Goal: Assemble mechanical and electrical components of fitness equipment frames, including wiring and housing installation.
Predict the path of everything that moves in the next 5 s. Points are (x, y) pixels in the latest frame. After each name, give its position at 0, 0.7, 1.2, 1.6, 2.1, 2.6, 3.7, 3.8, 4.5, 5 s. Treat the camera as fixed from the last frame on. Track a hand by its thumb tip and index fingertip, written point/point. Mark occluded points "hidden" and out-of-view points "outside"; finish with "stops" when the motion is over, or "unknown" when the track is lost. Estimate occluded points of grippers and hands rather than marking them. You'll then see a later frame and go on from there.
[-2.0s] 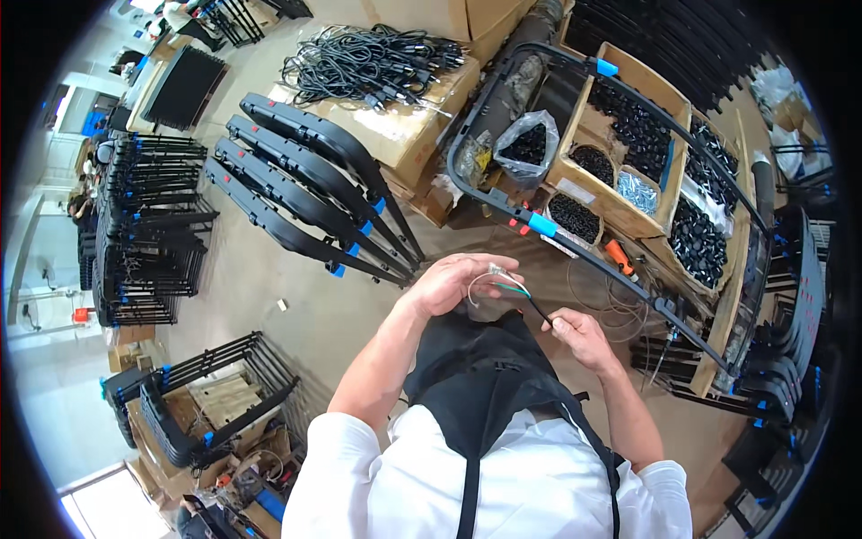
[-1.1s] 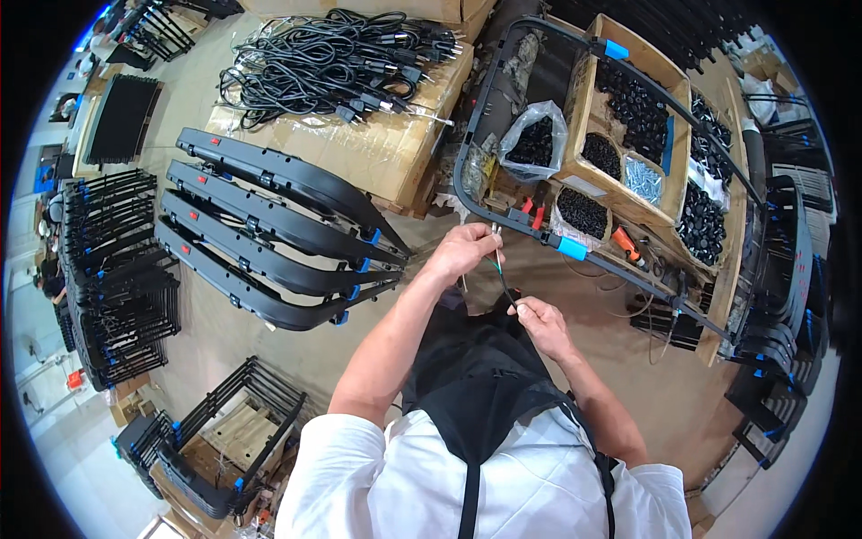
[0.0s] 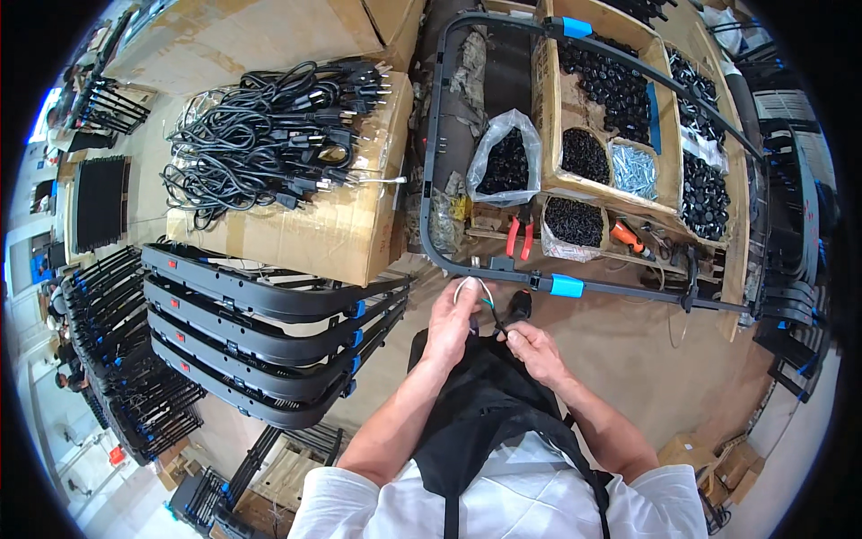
black power cord with white and green wire ends: (497, 321) (491, 306) (484, 299) (477, 306) (471, 301) (472, 277) (477, 269) (478, 267) (476, 247) (480, 254)
left hand: (467, 281)/(477, 285) (489, 304)/(498, 299) (484, 302)/(495, 304) (479, 338)/(490, 328) (475, 336)/(484, 340) (474, 295)/(475, 277) (469, 303)/(476, 300) (471, 301)/(480, 300) (478, 283)/(483, 283) (476, 283)/(484, 281)
right hand: (510, 335)/(500, 341) (497, 334)/(497, 336) (483, 256)/(486, 250) (492, 218)/(492, 219) (487, 207)/(487, 205) (480, 240)/(477, 241) (496, 182)/(493, 196) (492, 165)/(491, 178) (463, 198)/(463, 202) (510, 174)/(509, 173)

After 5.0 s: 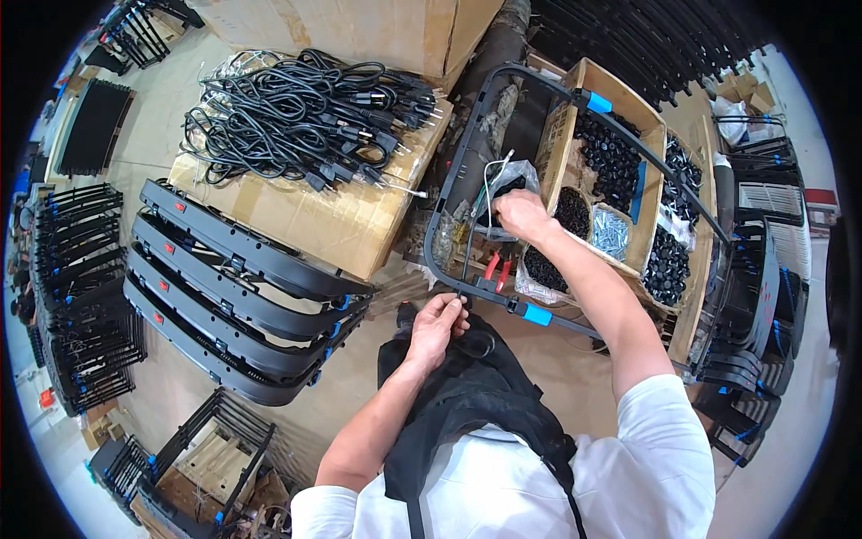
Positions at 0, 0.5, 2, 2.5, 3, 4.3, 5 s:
black power cord with white and green wire ends: (465, 276) (464, 281) (456, 303) (447, 323) (438, 314) (446, 304) (465, 307)
small black cord clip: hidden (502, 209) (461, 301) (446, 294) (455, 300) (443, 308) (454, 304)
red-handled pliers: (498, 268) (498, 268) (498, 268) hidden hidden (486, 263) (466, 336)
left hand: (456, 301)/(463, 301) (462, 300)/(468, 300) (454, 299)/(459, 303) (456, 304)/(462, 303) (453, 301)/(456, 295) (440, 313)/(443, 314) (451, 306)/(457, 308)
right hand: (503, 214)/(502, 213) (504, 210)/(504, 205) (463, 297)/(455, 296) (459, 304)/(457, 292) (469, 301)/(465, 292) (474, 280)/(504, 269) (467, 355)/(485, 320)

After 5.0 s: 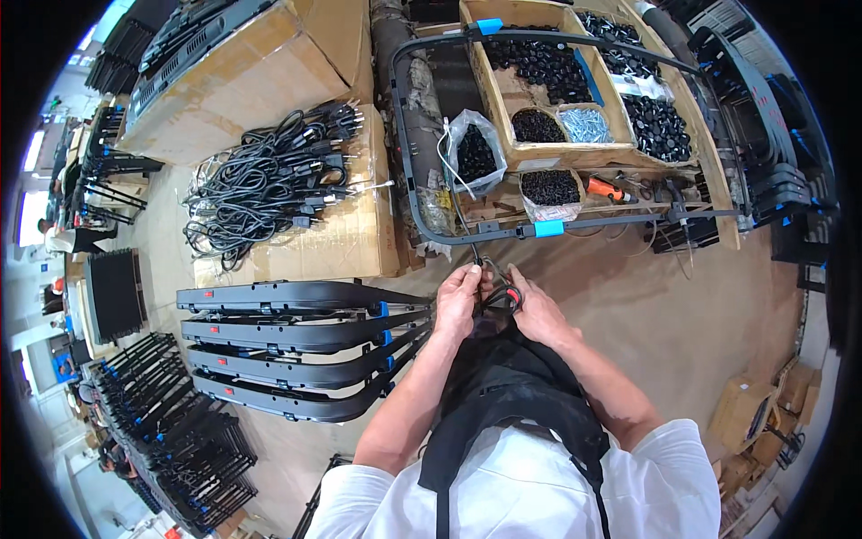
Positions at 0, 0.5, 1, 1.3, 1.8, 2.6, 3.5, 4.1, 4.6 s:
small black cord clip: (478, 264) (478, 265) (480, 261) (472, 248) (472, 244) hidden hidden hidden hidden
red-handled pliers: (504, 287) (497, 291) (506, 294) (490, 288) (472, 290) (490, 239) (512, 216) stops
black vented plastic housing cover: hidden hidden hidden hidden hidden hidden (239, 36) (233, 22) (213, 42)
left hand: (476, 267)/(483, 267) (472, 266)/(480, 267) (446, 248)/(446, 250) (466, 215)/(443, 219) (469, 201)/(455, 208) (465, 208)/(450, 218) (223, 46)/(218, 60) (231, 22)/(241, 37) (234, 13)/(192, 16)
right hand: (515, 305)/(516, 266) (518, 312)/(507, 263) (510, 315)/(499, 264) (498, 308)/(486, 262) (472, 304)/(479, 257) (498, 246)/(506, 239) (571, 264)/(567, 258) (583, 256)/(581, 241) (589, 278)/(587, 260)

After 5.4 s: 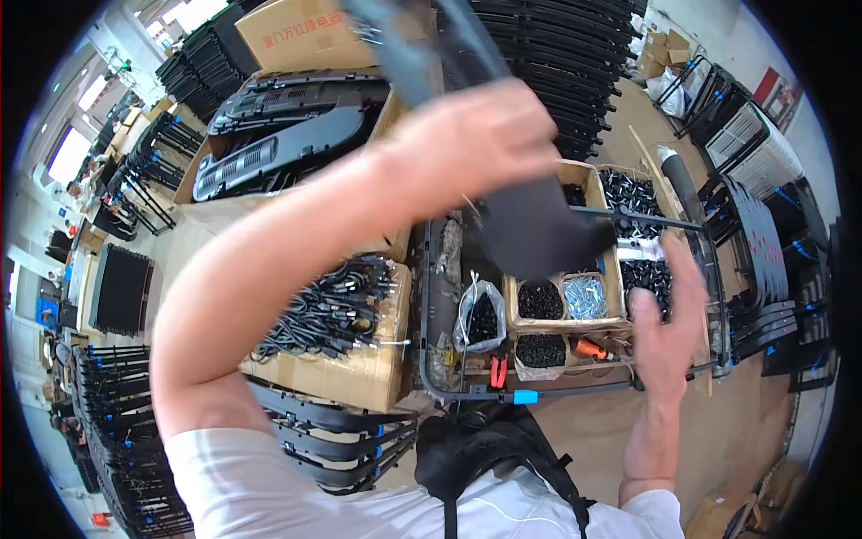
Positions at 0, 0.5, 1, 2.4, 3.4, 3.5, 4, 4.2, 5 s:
black vented plastic housing cover: (478, 128) (460, 297) (451, 299) stops
orange pneumatic screwdriver: (591, 350) (591, 350) (591, 350) (620, 351) (631, 353) (598, 352) (511, 314) (481, 290) (450, 268)
handful of small black screws: hidden hidden hidden (531, 358) (531, 357) (515, 361) (482, 340) (467, 336) hidden
left hand: (488, 152)/(546, 149) (433, 293)/(415, 276) (432, 342)/(413, 324) (540, 350)/(539, 357) (531, 332)/(542, 334) (505, 335)/(521, 337) (464, 319)/(479, 313) (451, 317)/(467, 308) (440, 350)/(424, 344)
right hand: (639, 297)/(660, 255) (480, 354)/(494, 340) (466, 354)/(480, 334) (604, 353)/(599, 351) (597, 367)/(608, 334) (574, 363)/(580, 329) (509, 329)/(511, 291) (479, 305)/(480, 268) (452, 288)/(446, 252)

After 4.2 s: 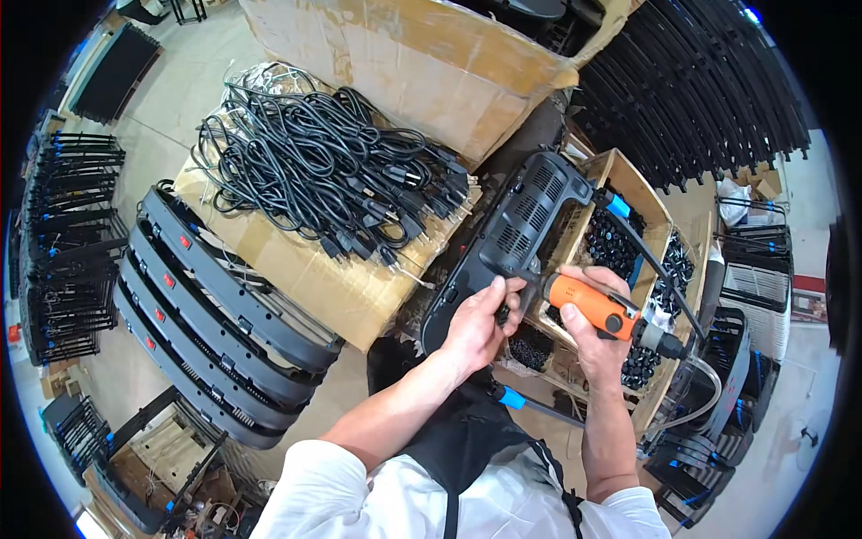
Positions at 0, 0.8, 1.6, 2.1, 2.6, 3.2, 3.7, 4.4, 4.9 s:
orange pneumatic screwdriver: (593, 306) (586, 269) (573, 262) (554, 254) (545, 244) (604, 350) (581, 416) (550, 438) (546, 432)
handful of small black screws: (502, 311) hidden hidden hidden hidden (485, 381) (489, 423) (475, 410) hidden
left hand: (499, 281)/(518, 281) (459, 304)/(440, 285) (456, 302)/(443, 289) (456, 303)/(445, 287) (460, 300)/(446, 287) (492, 356)/(502, 355) (498, 400)/(505, 407) (484, 381)/(494, 392) (430, 373)/(435, 364)
right hand: (565, 309)/(589, 271) (550, 271)/(569, 227) (541, 262)/(553, 223) (517, 253)/(527, 214) (506, 252)/(510, 222) (583, 370)/(605, 328) (568, 439)/(590, 407) (525, 453)/(552, 427) (521, 444)/(545, 422)

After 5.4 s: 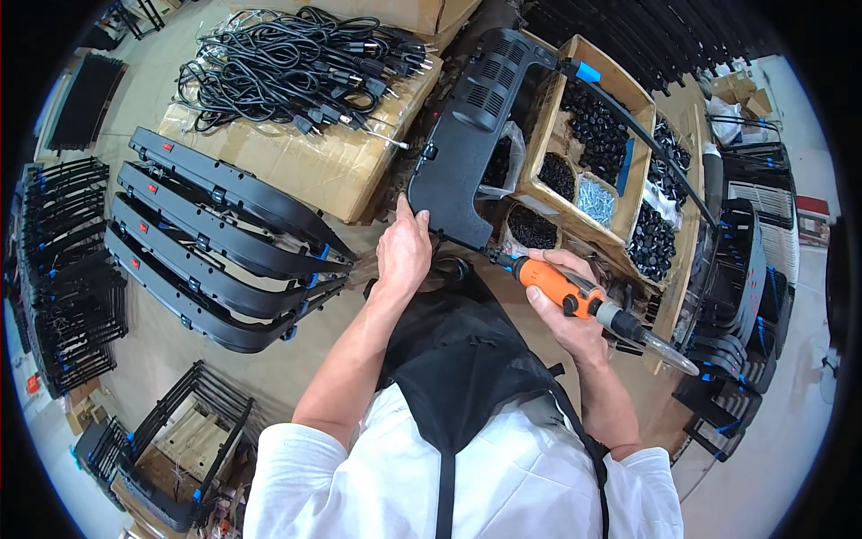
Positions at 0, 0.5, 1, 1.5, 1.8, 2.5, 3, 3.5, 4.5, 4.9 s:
orange pneumatic screwdriver: (556, 287) (536, 273) (526, 269) (552, 274) (544, 279) (517, 293) (492, 256) (489, 253) (506, 204) (482, 176)
handful of small black screws: hidden hidden (435, 273) (450, 282) (446, 280) (452, 274) (449, 285) (438, 278) (442, 227) (453, 236)
left hand: (423, 214)/(400, 197) (424, 215)/(400, 199) (436, 245)/(449, 246) (450, 251)/(464, 258) (445, 248)/(458, 256) (444, 243)/(459, 249) (444, 254)/(460, 258) (436, 243)/(448, 254) (430, 193)/(446, 198) (440, 205)/(461, 210)
right hand: (533, 293)/(548, 255) (512, 280)/(517, 250) (506, 278)/(508, 247) (523, 286)/(536, 242) (516, 292)/(530, 249) (489, 299)/(499, 260) (469, 263)/(473, 231) (465, 262)/(465, 233) (475, 219)/(482, 171) (452, 188)/(456, 148)

